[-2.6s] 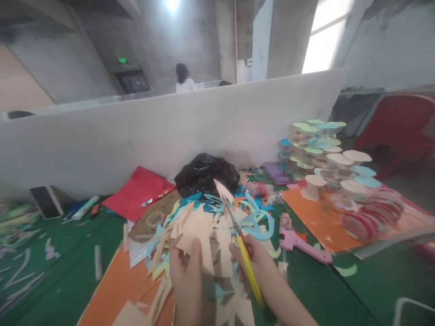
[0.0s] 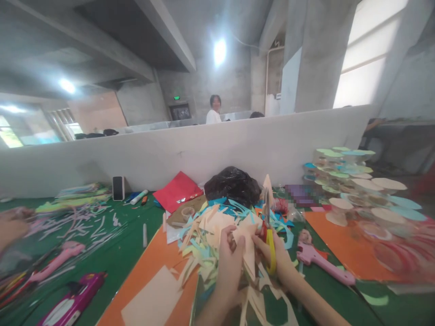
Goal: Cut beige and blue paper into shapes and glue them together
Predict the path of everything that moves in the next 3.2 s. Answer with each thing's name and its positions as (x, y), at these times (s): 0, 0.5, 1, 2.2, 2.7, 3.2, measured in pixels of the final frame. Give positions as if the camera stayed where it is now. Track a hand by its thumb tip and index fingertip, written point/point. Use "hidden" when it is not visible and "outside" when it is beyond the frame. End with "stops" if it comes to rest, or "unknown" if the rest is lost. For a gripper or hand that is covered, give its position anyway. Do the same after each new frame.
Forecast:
scissors with yellow and red handles: (269, 234) (271, 235) (265, 234) hidden (270, 248) (273, 253)
beige paper piece: (245, 237) (245, 240) (233, 228) (213, 220) (215, 225) (234, 237)
beige paper scrap with a hole: (268, 192) (281, 198) (257, 197) (243, 264) stops
left hand: (243, 235)/(237, 230) (243, 235)/(240, 235) (225, 228)/(226, 229) (210, 222)/(212, 222) (221, 225)/(224, 225) (233, 234)/(232, 241)

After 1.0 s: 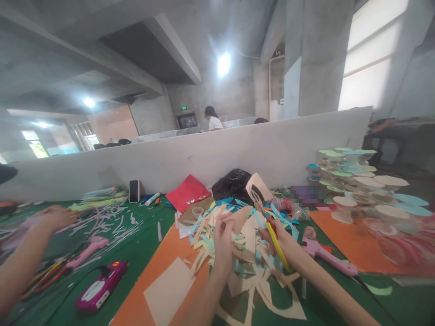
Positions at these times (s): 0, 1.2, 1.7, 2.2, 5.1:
scissors with yellow and red handles: (269, 226) hidden (274, 234) (276, 237) hidden
beige paper piece: (239, 220) (221, 215) (223, 218) (240, 227) (235, 216)
beige paper scrap with a hole: (259, 190) (248, 240) stops
left hand: (232, 220)/(233, 221) (218, 216)/(220, 217) (229, 219)/(231, 218) (239, 225)/(239, 231) (232, 215)/(231, 217)

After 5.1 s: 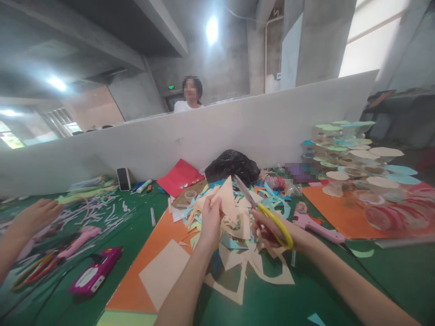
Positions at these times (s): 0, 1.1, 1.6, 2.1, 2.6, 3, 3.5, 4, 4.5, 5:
scissors with yellow and red handles: hidden (263, 201) (261, 236) stops
beige paper piece: (226, 197) (234, 197) (242, 200) (248, 208) (246, 211) (245, 212) (246, 205) (250, 207) (252, 210) (252, 209)
left hand: (223, 197)/(221, 199) (227, 200)/(226, 201) (234, 201)/(234, 202) (242, 205)/(245, 207) (242, 206)/(243, 209) (241, 206)/(241, 208) (246, 207)/(245, 208) (247, 208)/(251, 215) (252, 212)/(252, 225) (254, 214)/(253, 225)

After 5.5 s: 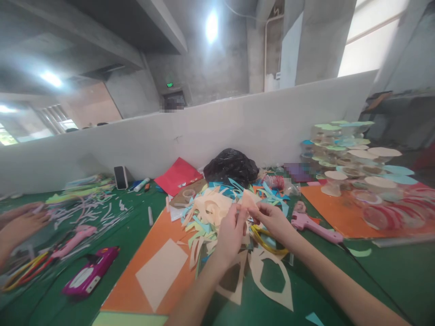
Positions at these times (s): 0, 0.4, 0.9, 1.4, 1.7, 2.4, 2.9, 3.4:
beige paper piece: (249, 203) (249, 202) (251, 199) (252, 203) (253, 204) (244, 223) (251, 204) (248, 202)
left hand: (246, 208)/(247, 217) (249, 209)/(252, 212) (252, 209)/(252, 211) (253, 211)/(254, 211) (254, 212)/(250, 206) (239, 203)/(247, 214) (252, 212)/(250, 221) (250, 211)/(247, 216)
right hand: (248, 208)/(257, 221) (249, 208)/(254, 218) (254, 204)/(256, 219) (256, 202)/(259, 213) (256, 204)/(261, 215) (247, 218)/(259, 231) (256, 202)/(263, 216) (257, 204)/(260, 217)

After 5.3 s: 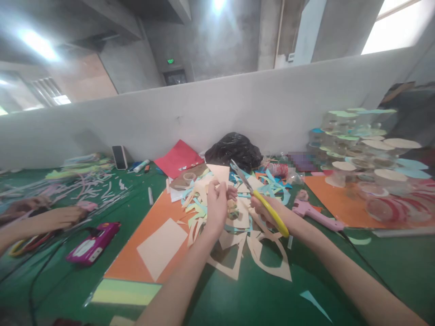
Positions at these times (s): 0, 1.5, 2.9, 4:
scissors with yellow and red handles: (257, 197) (251, 204) (256, 201) (260, 196)
beige paper piece: (219, 177) (228, 175) (233, 180) (220, 186)
left hand: (226, 180)/(224, 184) (233, 182)/(231, 190) (237, 186)/(236, 198) (227, 181)/(226, 192)
right hand: (246, 199)/(254, 209) (241, 210)/(251, 216) (245, 204)/(253, 216) (247, 195)/(260, 214)

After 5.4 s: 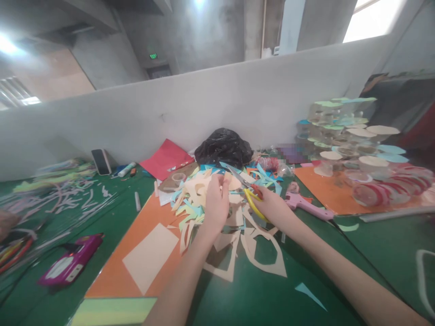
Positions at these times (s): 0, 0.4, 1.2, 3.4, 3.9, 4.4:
scissors with yellow and red handles: (247, 188) (247, 199) (256, 215) stops
beige paper piece: (224, 181) (222, 184) (229, 186) (261, 163) (256, 168) (262, 163)
left hand: (226, 180)/(228, 181) (227, 182)/(226, 185) (233, 186)/(231, 182) unknown
right hand: (250, 197)/(253, 195) (250, 201)/(253, 201) (244, 201)/(251, 202) (275, 160)/(276, 153) (269, 164)/(270, 157) (277, 161)/(277, 157)

